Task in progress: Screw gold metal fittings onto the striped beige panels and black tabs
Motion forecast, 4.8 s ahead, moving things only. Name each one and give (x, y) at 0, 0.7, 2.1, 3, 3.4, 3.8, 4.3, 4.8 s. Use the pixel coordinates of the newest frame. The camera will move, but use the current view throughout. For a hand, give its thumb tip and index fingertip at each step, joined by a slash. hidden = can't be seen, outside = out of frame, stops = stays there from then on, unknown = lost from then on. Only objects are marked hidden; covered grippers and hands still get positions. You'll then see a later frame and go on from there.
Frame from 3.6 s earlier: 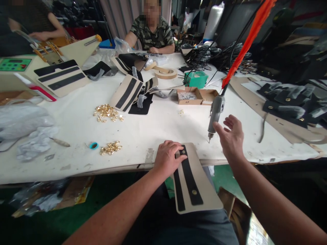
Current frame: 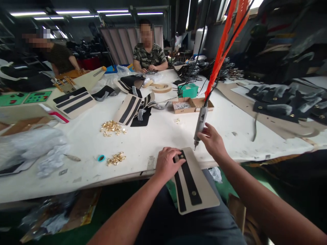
striped beige and black panel with gold fittings: (193, 180) (186, 157) (169, 168) (169, 168) (176, 179) (180, 183) (184, 182) (186, 189)
right hand: (199, 134)/(202, 127) (190, 151)/(188, 154) (177, 187)/(177, 184) (183, 189)/(181, 179) (187, 189)/(186, 190) (193, 172)/(193, 167) (183, 170)/(184, 169) (183, 173)/(179, 171)

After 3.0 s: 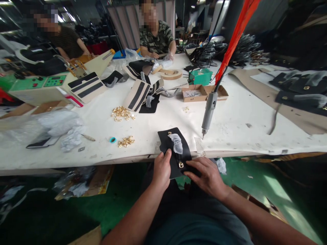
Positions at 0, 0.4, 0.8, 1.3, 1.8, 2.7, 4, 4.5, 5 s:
striped beige and black panel with gold fittings: (175, 152) (181, 163) (185, 166) (189, 165) (190, 171) (216, 170) hidden hidden hidden
striped beige and black panel with wrapped handle: (149, 103) (149, 103) (149, 103) (149, 103) (149, 103) (149, 103) (145, 108) (156, 132) (147, 177)
left hand: (172, 148)/(172, 153) (171, 150)/(175, 149) (178, 152)/(180, 150) (181, 155)/(184, 151) (183, 157)/(186, 154) (184, 142)/(180, 139) (164, 144)/(167, 144) (139, 144)/(148, 145) (136, 168)/(142, 167)
right hand: (187, 172)/(186, 163) (191, 172)/(190, 173) (198, 157)/(199, 153) (188, 154)/(189, 154) (189, 157)/(185, 155) (223, 161)/(221, 165) (141, 100)/(144, 100) (157, 126)/(158, 121) (141, 151)/(143, 150)

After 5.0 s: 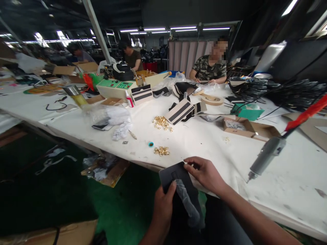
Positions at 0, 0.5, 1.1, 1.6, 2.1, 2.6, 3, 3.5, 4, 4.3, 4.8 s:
striped beige and black panel with wrapped handle: (183, 196) (172, 197) (185, 192) (197, 192) (200, 188) (220, 191) (244, 214) (247, 209) (241, 210) stops
small gold metal fitting: hidden (169, 152) (185, 178) (197, 181) (202, 179) hidden hidden hidden hidden hidden hidden
left hand: (176, 181)/(177, 181) (166, 184)/(167, 182) (181, 185)/(180, 183) (194, 191)/(191, 184) (199, 197)/(200, 185) (216, 215)/(210, 182) (224, 178)/(208, 158) (232, 181)/(228, 176) (223, 177)/(222, 172) (221, 177)/(222, 172) (220, 176)/(223, 165)
right hand: (186, 165)/(184, 165) (170, 154)/(169, 155) (187, 182)/(186, 183) (200, 185)/(197, 187) (205, 187)/(202, 183) (219, 187)/(212, 188) (242, 182)/(230, 182) (238, 180)/(235, 187) (232, 179)/(236, 183) (230, 178)/(235, 182) (230, 178)/(234, 181)

